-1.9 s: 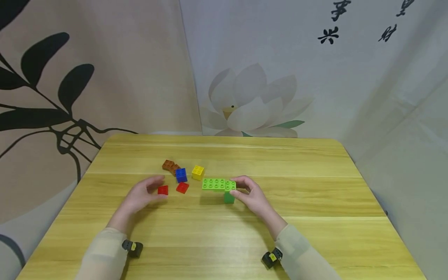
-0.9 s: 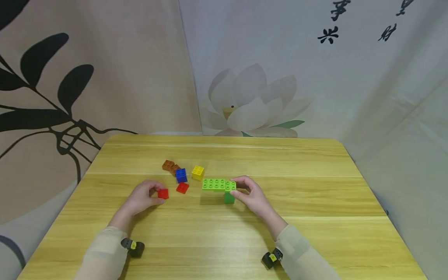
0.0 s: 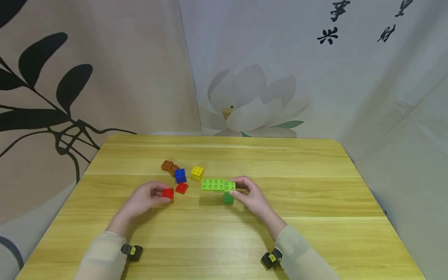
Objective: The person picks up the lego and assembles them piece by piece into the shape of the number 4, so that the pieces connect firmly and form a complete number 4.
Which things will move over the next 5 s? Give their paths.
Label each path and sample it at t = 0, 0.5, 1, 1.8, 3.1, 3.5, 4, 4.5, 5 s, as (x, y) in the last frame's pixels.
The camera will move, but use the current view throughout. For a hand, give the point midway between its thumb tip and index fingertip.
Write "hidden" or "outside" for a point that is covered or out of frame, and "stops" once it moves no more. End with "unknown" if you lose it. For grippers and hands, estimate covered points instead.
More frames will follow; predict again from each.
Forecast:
flat red square brick: (168, 193) (186, 193) (200, 192) (209, 191) hidden hidden hidden hidden hidden
left hand: (167, 193) (184, 193) (197, 191) (205, 186) (206, 184) (206, 184) (206, 184) (206, 184) (202, 182)

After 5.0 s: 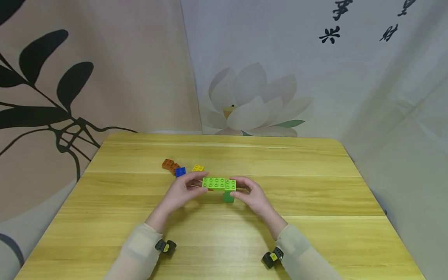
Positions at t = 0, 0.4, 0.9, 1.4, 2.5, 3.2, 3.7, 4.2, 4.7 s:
flat red square brick: hidden hidden (183, 186) (182, 187) (182, 191) (183, 192) (185, 193) (188, 183) (199, 174)
left hand: (203, 181) (188, 178) (180, 183) (180, 186) (181, 192) (182, 192) (183, 193) (186, 182) (198, 174)

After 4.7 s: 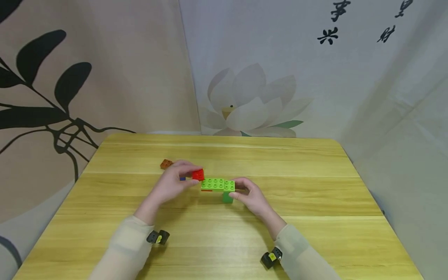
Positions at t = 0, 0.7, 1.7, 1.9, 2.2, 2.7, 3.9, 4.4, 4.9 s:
flat red square brick: (198, 175) (224, 180) (230, 183) stops
left hand: (197, 175) (223, 179) (227, 183) stops

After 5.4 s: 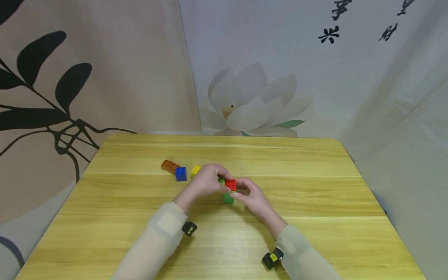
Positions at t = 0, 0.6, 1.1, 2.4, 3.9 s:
left hand: (228, 186) (217, 176) (197, 166) (179, 170) (181, 171)

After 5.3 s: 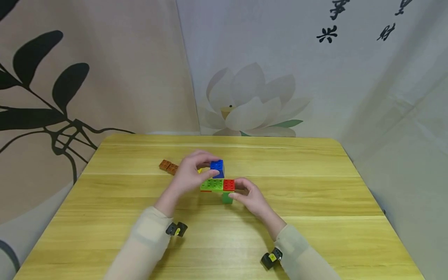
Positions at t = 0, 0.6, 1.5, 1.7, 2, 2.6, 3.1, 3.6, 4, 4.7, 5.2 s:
blue square brick: (217, 168) (229, 176) (230, 180) stops
left hand: (215, 166) (227, 175) (229, 179) (229, 179) (228, 179) (229, 179) (229, 180) (228, 180) (228, 179) (211, 172) (192, 170)

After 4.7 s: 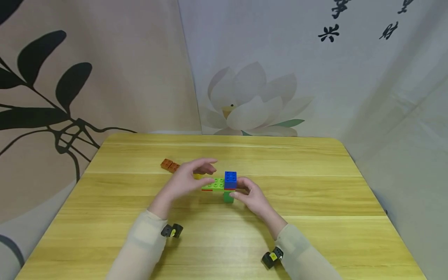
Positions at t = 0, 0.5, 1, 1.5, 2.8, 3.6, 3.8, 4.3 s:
yellow square brick: (198, 177) (198, 177) (198, 177) (198, 177) (197, 175) (190, 168) (195, 169) (202, 176)
left hand: (212, 171) (193, 169) (186, 167) (189, 167) (195, 174) (188, 167) (193, 169) (201, 175)

